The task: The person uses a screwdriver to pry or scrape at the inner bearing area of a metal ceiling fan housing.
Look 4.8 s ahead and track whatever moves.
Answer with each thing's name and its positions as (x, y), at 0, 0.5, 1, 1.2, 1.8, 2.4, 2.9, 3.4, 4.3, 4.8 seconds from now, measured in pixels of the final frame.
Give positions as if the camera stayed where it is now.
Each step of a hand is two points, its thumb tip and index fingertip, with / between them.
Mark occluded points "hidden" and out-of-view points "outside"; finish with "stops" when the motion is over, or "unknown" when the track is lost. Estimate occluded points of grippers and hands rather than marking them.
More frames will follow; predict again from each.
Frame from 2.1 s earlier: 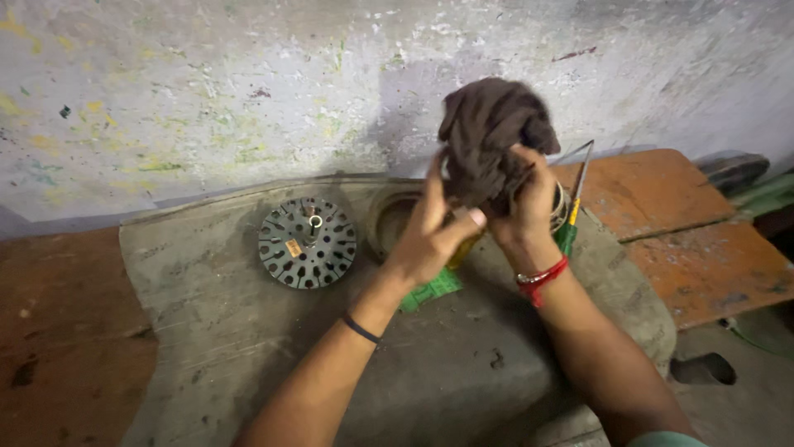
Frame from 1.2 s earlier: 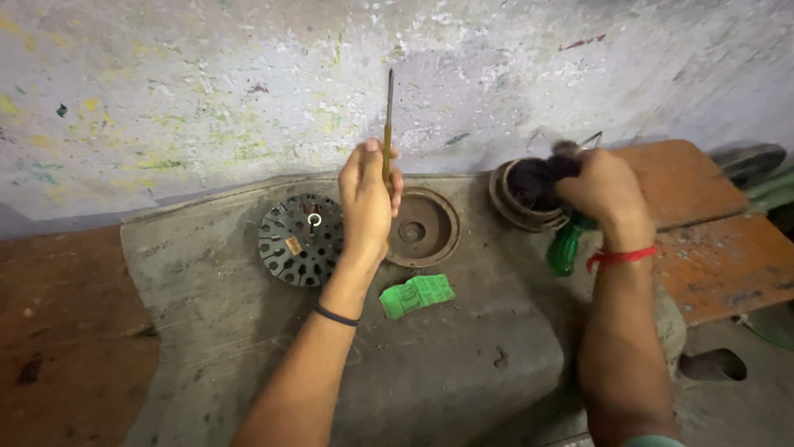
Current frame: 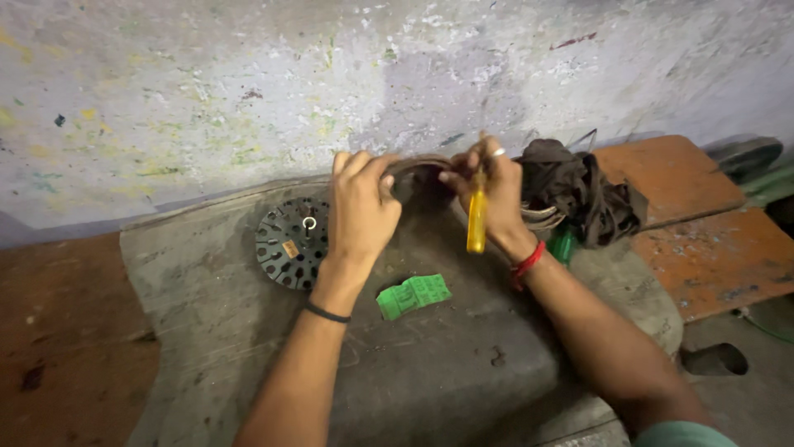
yellow-handled screwdriver: (479, 192) (491, 187) (501, 179) (492, 182) (445, 229) (439, 223) (416, 254) (442, 211) (441, 212) (435, 218)
round metal fan housing cover: (419, 180) (439, 181) (414, 190) (398, 191) (367, 174) (375, 177) (376, 177) (370, 182) stops
left hand: (384, 185)/(394, 164) (394, 190)/(409, 172) (357, 148)/(403, 150) (340, 148)/(425, 148) (324, 167)/(366, 142) (322, 168)/(369, 148) (324, 170)/(371, 152) (328, 171)/(377, 151) stops
right hand: (466, 158)/(473, 167) (469, 177)/(480, 177) (452, 172)/(488, 160) (454, 168)/(475, 161) (417, 192)/(416, 184) (398, 204)/(411, 203) (390, 214)/(402, 224) (403, 198)/(414, 193) (404, 192)/(417, 197) (394, 197)/(412, 201)

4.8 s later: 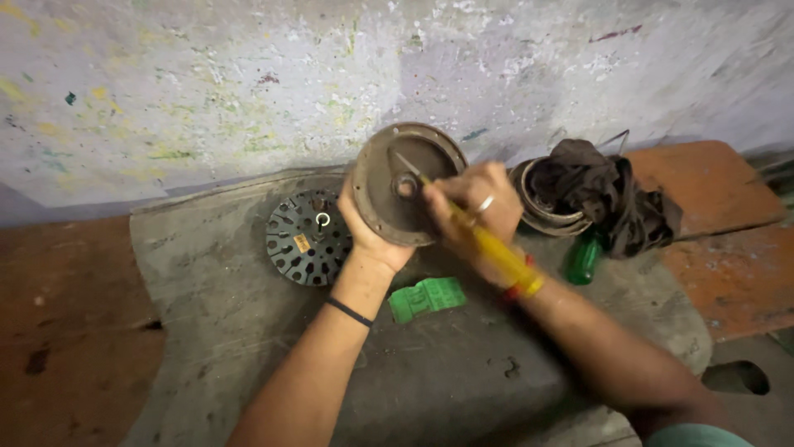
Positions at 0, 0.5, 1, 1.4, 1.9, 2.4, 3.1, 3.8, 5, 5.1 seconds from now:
yellow-handled screwdriver: (462, 220) (461, 240) (446, 246) (462, 209) (458, 230) (449, 247) (477, 205) (482, 232) (494, 211) (490, 210)
left hand: (350, 163)/(397, 148) (357, 157)/(400, 139) (354, 160)/(398, 142) (355, 157)/(402, 139) (355, 155)/(398, 140) (354, 159)/(402, 143) (347, 157)/(396, 138) (389, 154)/(430, 149) (341, 169)/(376, 150) (340, 166)/(374, 150)
right hand: (418, 195)/(438, 200) (416, 204)/(433, 202) (408, 207)/(428, 205) (417, 196)/(429, 196) (410, 206)/(426, 204) (410, 209)/(426, 210) (439, 193)/(447, 196) (442, 201)/(458, 207) (458, 190)/(470, 217) (458, 191)/(467, 213)

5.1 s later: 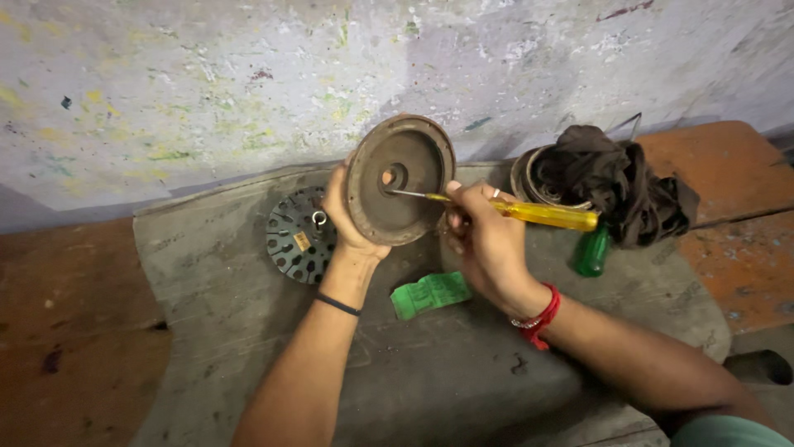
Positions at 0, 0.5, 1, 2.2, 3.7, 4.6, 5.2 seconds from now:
yellow-handled screwdriver: (489, 205) (491, 203) (495, 209) (495, 199) (482, 206) (466, 183) (486, 160)
round metal fan housing cover: (399, 180) (391, 175) (397, 177) (398, 176) (364, 167) (369, 165) (371, 164)
left hand: (337, 164)/(371, 147) (330, 156)/(370, 133) (340, 150)/(386, 127) (338, 155)/(381, 137) (310, 159)/(339, 135) (312, 156)/(346, 134) (311, 155)/(345, 131)
right hand: (456, 186)/(464, 208) (456, 178)/(455, 196) (451, 182)/(458, 193) (457, 176)/(460, 187) (459, 235)/(446, 227) (437, 204)/(453, 211) (470, 174)/(472, 188)

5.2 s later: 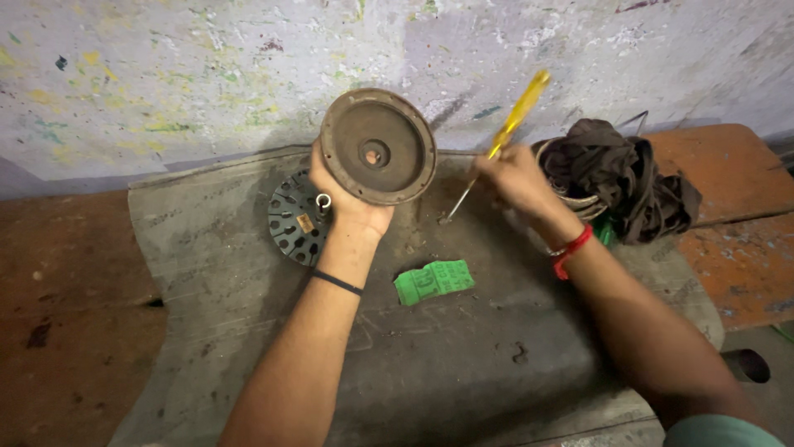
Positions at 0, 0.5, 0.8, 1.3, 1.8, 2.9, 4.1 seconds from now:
yellow-handled screwdriver: (495, 149) (519, 211) (495, 221) (498, 212) (489, 225) (499, 226) (488, 229)
round metal fan housing cover: (378, 148) (406, 164) (409, 167) (419, 177) (416, 171) (409, 171) (410, 176)
left hand: (318, 135)/(354, 112) (354, 137)/(389, 127) (370, 138)/(417, 132) (394, 137)/(433, 133) (378, 136)/(411, 137) (347, 142)/(386, 128) (352, 139)/(406, 126)
right hand: (478, 162)/(479, 177) (478, 179)/(475, 179) (452, 191)/(451, 183) (455, 191)/(452, 192) (455, 193)/(456, 188) (448, 198)/(440, 199) (440, 205)/(440, 193)

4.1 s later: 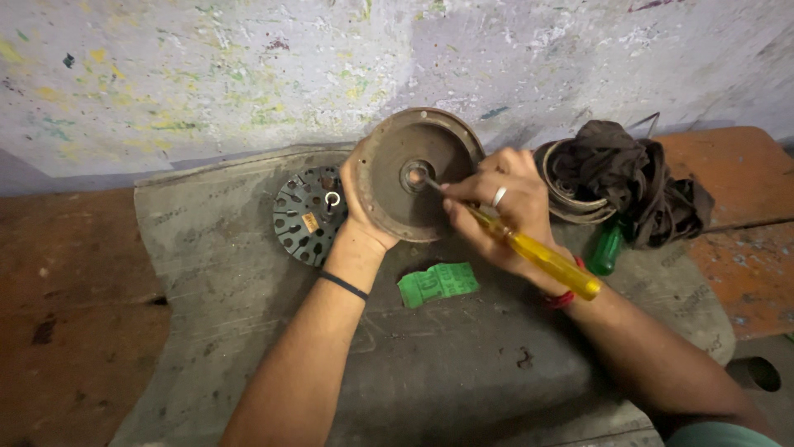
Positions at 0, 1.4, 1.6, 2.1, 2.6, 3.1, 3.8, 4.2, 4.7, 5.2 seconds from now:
yellow-handled screwdriver: (500, 231) (503, 227) (507, 224) (513, 226) (516, 230) (520, 229) (512, 236) (512, 232) (521, 228) (520, 221)
right hand: (450, 206)/(451, 193) (448, 205)/(451, 192) (449, 205)/(452, 192) (455, 210)/(454, 197) (456, 217)/(457, 207) (459, 219)/(460, 208) (456, 219)/(456, 209) (454, 214)/(455, 205) (462, 216)/(462, 206) (455, 202)/(456, 192)

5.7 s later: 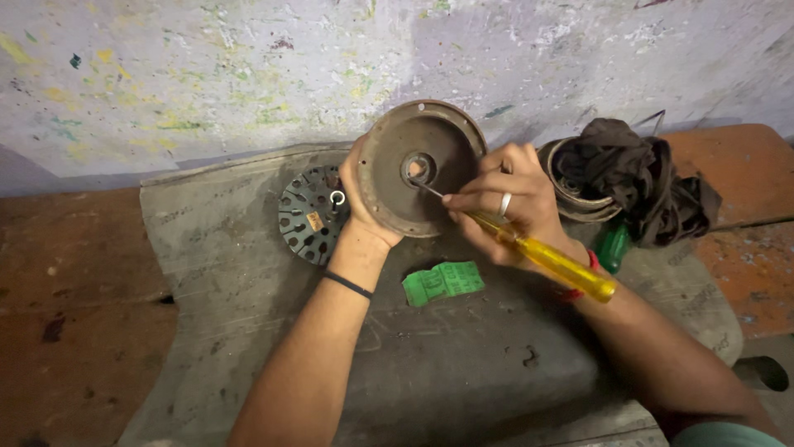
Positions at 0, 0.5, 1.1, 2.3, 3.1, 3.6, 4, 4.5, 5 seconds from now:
yellow-handled screwdriver: (505, 235) (516, 239) (577, 136) (505, 228) (510, 231) (537, 197) (526, 219) (532, 201) (515, 215)
left hand: (362, 138)/(402, 128) (361, 137)/(402, 128) (347, 135)/(393, 114) (395, 141)/(436, 145) (395, 135)/(441, 135) (373, 134)/(410, 128) (376, 135)/(407, 133) (357, 138)/(397, 123) (354, 143)/(398, 129)
right hand: (458, 215)/(450, 200) (466, 205)/(468, 192) (541, 133)/(541, 145) (464, 202)/(459, 188) (463, 193)/(461, 183) (474, 176)/(464, 175) (467, 192)/(466, 187) (472, 182)/(466, 174) (455, 196)/(451, 186)

